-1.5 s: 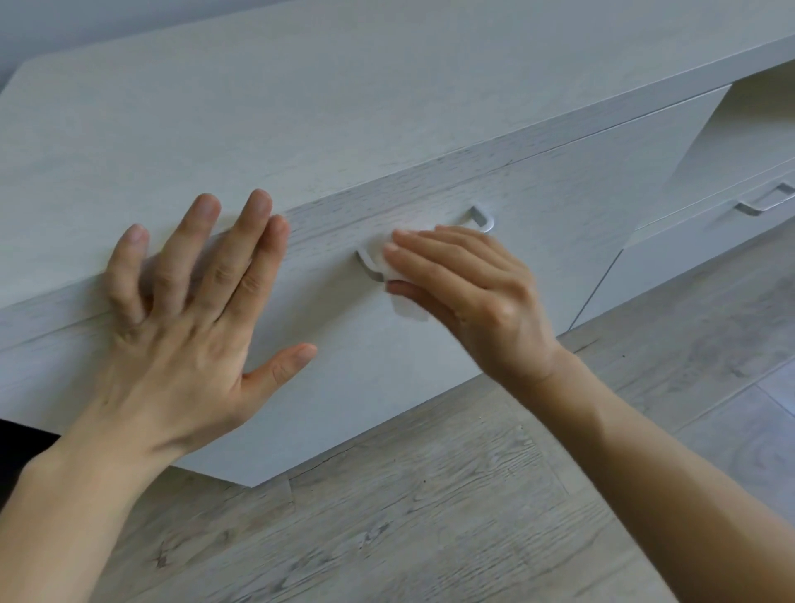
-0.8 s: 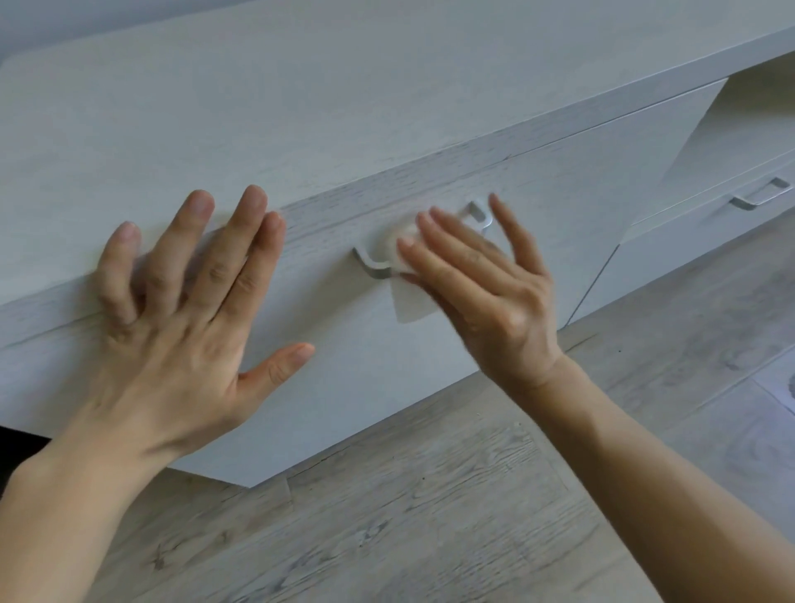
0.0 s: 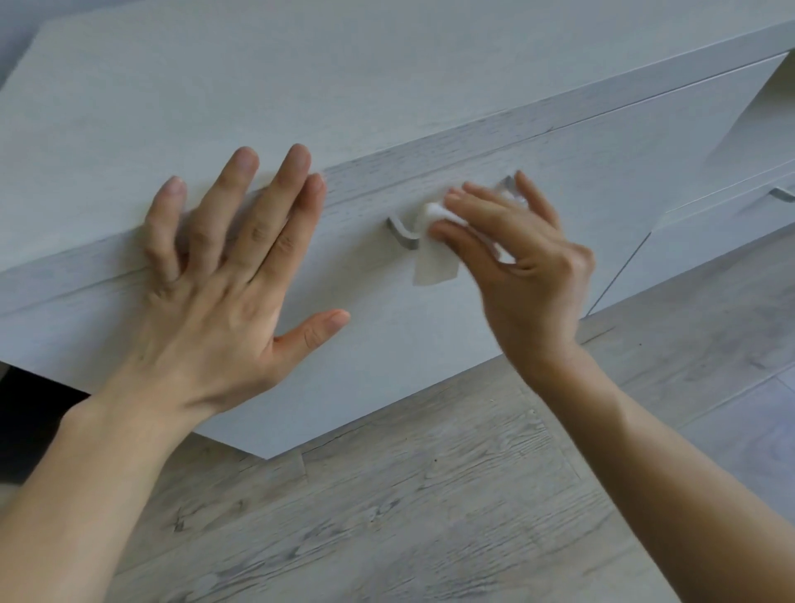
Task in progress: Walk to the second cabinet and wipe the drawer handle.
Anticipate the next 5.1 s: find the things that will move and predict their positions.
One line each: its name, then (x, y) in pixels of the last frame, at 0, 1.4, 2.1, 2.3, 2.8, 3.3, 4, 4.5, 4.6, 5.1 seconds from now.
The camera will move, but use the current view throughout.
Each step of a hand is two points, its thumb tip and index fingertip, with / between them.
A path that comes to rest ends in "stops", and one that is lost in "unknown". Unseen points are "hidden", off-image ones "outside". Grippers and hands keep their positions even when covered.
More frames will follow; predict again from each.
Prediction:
white wet wipe: (436, 244) (549, 183) hidden outside outside outside outside outside outside outside
right hand: (444, 217)/(455, 198) (569, 189)/(584, 167) unknown

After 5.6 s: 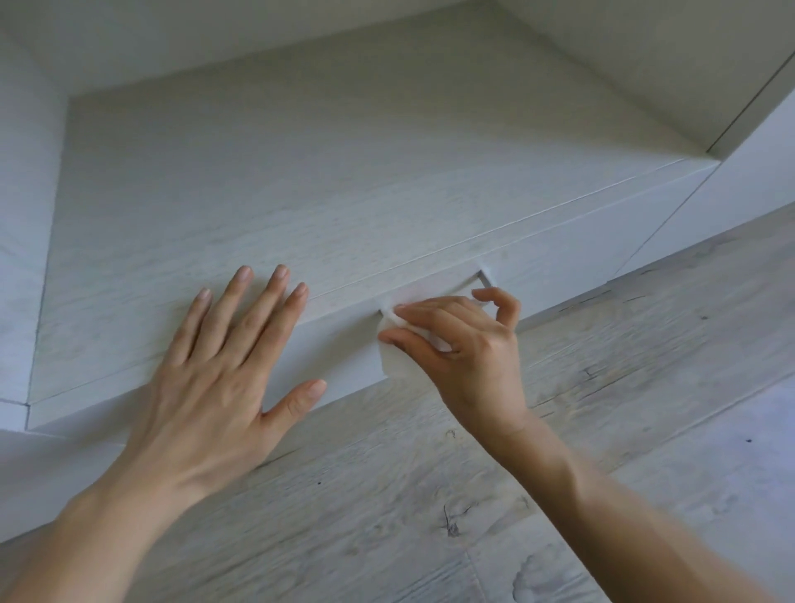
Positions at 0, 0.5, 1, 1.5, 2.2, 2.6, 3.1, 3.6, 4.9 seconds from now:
white wet wipe: (402, 338) (406, 336) (408, 331) (416, 326) (462, 310) (447, 321) (432, 325) (584, 252) outside
left hand: (321, 366)/(297, 283) (322, 369)/(298, 280) (319, 366)/(297, 283) (319, 367)/(299, 284) (321, 368)/(298, 285) (319, 368)/(297, 282) (318, 371)/(298, 284) (374, 345)/(365, 255) outside
right hand: (390, 323)/(402, 314) (400, 322)/(409, 306) (409, 323)/(414, 304) (424, 318)/(426, 302) (463, 308)/(464, 291) (448, 313)/(454, 290) (439, 319)/(439, 301) (604, 254)/(603, 233) outside

